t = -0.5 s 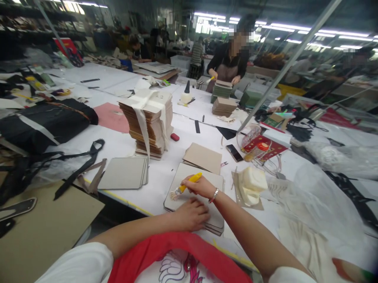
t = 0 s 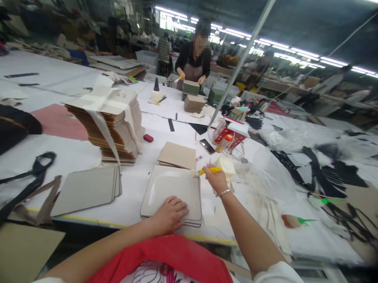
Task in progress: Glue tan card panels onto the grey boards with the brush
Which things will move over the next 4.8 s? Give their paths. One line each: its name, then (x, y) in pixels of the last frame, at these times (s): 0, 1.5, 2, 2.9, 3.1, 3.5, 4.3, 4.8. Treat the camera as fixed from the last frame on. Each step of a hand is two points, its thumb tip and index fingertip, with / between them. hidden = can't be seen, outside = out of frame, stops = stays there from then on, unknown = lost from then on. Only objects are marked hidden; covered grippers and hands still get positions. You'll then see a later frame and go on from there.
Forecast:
yellow-handled glue brush: (207, 171) (241, 174) (249, 186) (245, 184) (246, 183) (223, 171) (210, 193) (204, 188)
tan card panel: (178, 156) (178, 156) (180, 155) (181, 155) (180, 151) (185, 133) (177, 189) (174, 186)
left hand: (186, 225)/(189, 213) (180, 161)/(178, 155) (164, 154)/(163, 149) (173, 165)/(178, 159) (175, 156)/(176, 155) (180, 143)/(179, 137) (154, 192)/(148, 201) (151, 187)/(145, 195)
right hand: (204, 168)/(202, 173) (239, 170)/(235, 167) (245, 180)/(244, 175) (240, 177)/(238, 173) (242, 177)/(239, 173) (216, 168)/(217, 167) (204, 192)/(205, 191) (198, 187)/(199, 185)

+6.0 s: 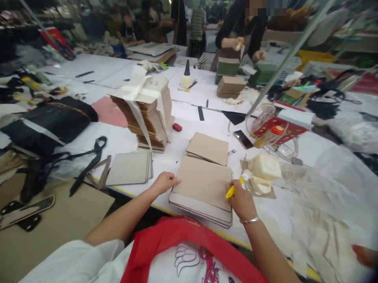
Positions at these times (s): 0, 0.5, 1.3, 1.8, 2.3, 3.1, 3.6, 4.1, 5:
yellow-handled glue brush: (235, 186) (234, 187) (211, 172) (198, 160) (253, 177) (292, 210) (249, 225) (295, 222) (243, 191)
white fabric strip: hidden hidden hidden hidden hidden hidden hidden (273, 211) (206, 183)
left hand: (180, 180)/(173, 185) (179, 181)/(172, 186) (196, 185)/(199, 173) (191, 191)/(193, 182) (184, 188)/(185, 182) (205, 200)/(203, 192) unknown
right hand: (229, 188)/(230, 186) (229, 189)/(229, 186) (206, 180)/(202, 174) (198, 155)/(196, 157) (249, 171)/(248, 174) (285, 203)/(277, 199) (236, 235)/(240, 234) (284, 211)/(282, 209) (232, 190)/(233, 187)

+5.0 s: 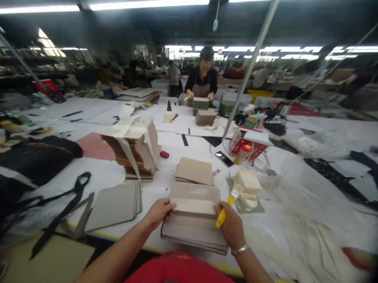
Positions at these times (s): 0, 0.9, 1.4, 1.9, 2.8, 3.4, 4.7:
yellow-handled glue brush: (226, 209) (221, 191) (219, 192) (220, 190) (207, 199) (228, 216) (213, 195)
white fabric strip: (194, 207) (194, 189) (193, 189) (193, 189) (191, 193) (199, 201) (189, 192)
left hand: (178, 205)/(175, 209) (176, 188)/(173, 194) (176, 188)/(173, 195) (176, 188)/(171, 193) (181, 198)/(183, 196) (183, 207)/(185, 204) (114, 213)/(117, 209)
right hand: (217, 209)/(218, 207) (213, 190)/(215, 187) (214, 191)/(215, 187) (216, 192)/(218, 186) (207, 203)/(202, 199) (229, 218)/(223, 211) (202, 197)/(203, 189)

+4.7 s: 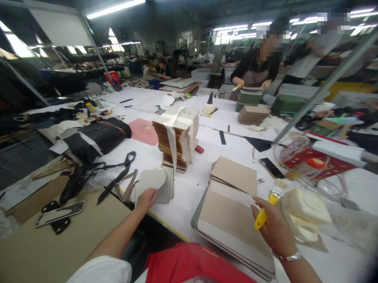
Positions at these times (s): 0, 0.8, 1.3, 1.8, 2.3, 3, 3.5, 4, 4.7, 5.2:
yellow-handled glue brush: (266, 210) (336, 235) (224, 204) (289, 211) outside (229, 158) (275, 169) (313, 182) (307, 208) (299, 246)
tan card panel: (234, 175) (234, 175) (234, 175) (234, 175) (234, 175) (234, 175) (234, 175) (242, 173) (254, 174) (240, 221)
grey board: (151, 183) (230, 221) stops
left hand: (153, 192)/(155, 189) (250, 272)/(250, 259) (248, 269)/(251, 256) (248, 267)/(253, 256) (250, 266)/(256, 252) (232, 186)/(232, 182) (231, 186)/(235, 180) (237, 182)/(237, 179) (248, 183)/(240, 173) (214, 206)/(209, 209)
right hand: (251, 207)/(252, 198) (340, 230)/(319, 222) (221, 201)/(220, 202) (282, 206)/(278, 207) (326, 277)/(312, 268) (230, 150)/(230, 150) (267, 168)/(264, 170) (310, 179)/(300, 178) (291, 197)/(296, 196) (285, 238)/(288, 240)

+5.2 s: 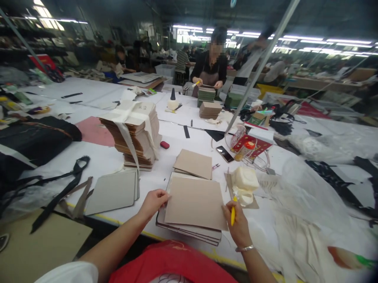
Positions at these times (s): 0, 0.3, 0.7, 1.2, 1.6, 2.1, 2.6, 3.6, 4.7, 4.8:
yellow-handled glue brush: (234, 209) (227, 205) (225, 205) (226, 205) (222, 202) (227, 199) (186, 175) (244, 225) (254, 200) (245, 197)
white fabric strip: hidden hidden hidden hidden hidden hidden hidden hidden (221, 217) (210, 205)
left hand: (171, 195)/(168, 199) (169, 189)/(167, 193) (169, 188)/(168, 191) (170, 190)/(168, 193) (168, 188)/(166, 192) (167, 189)/(169, 180) (179, 205)/(180, 191) (180, 213)/(185, 204) (212, 222)/(207, 220) (195, 210)/(191, 210)
right hand: (225, 206)/(228, 207) (218, 204)/(221, 203) (217, 203)/(219, 202) (218, 203)/(219, 202) (215, 202)/(216, 200) (217, 200)/(223, 196) (184, 170)/(184, 174) (242, 223)/(240, 220) (238, 196)/(245, 193) (233, 192)/(238, 191)

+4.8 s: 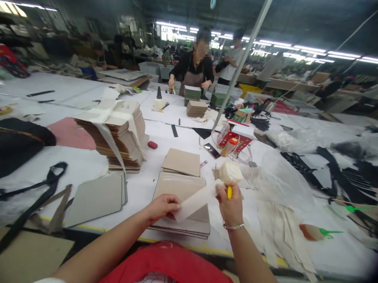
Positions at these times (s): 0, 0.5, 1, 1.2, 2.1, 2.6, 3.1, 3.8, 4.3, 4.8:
yellow-handled glue brush: (229, 189) (205, 182) (205, 181) (205, 181) (215, 191) (258, 195) (240, 194) (252, 201) (198, 151) (177, 147)
grey board: (96, 198) (96, 198) (96, 198) (96, 198) (94, 195) (132, 197) (178, 200) stops
white fabric strip: (197, 201) (179, 179) (181, 179) (181, 179) (180, 180) (180, 180) hidden hidden hidden hidden
left hand: (183, 207)/(180, 208) (165, 176)/(161, 180) (167, 174)/(161, 178) (167, 175)/(161, 178) (111, 209)/(105, 194) unknown
right hand: (218, 187)/(223, 184) (197, 181)/(200, 180) (199, 181)/(201, 179) (198, 181)/(200, 179) (203, 193)/(207, 187) (256, 187)/(251, 190) (239, 190)/(241, 187) (248, 197)/(248, 198) (197, 149)/(196, 150) (176, 147)/(176, 149)

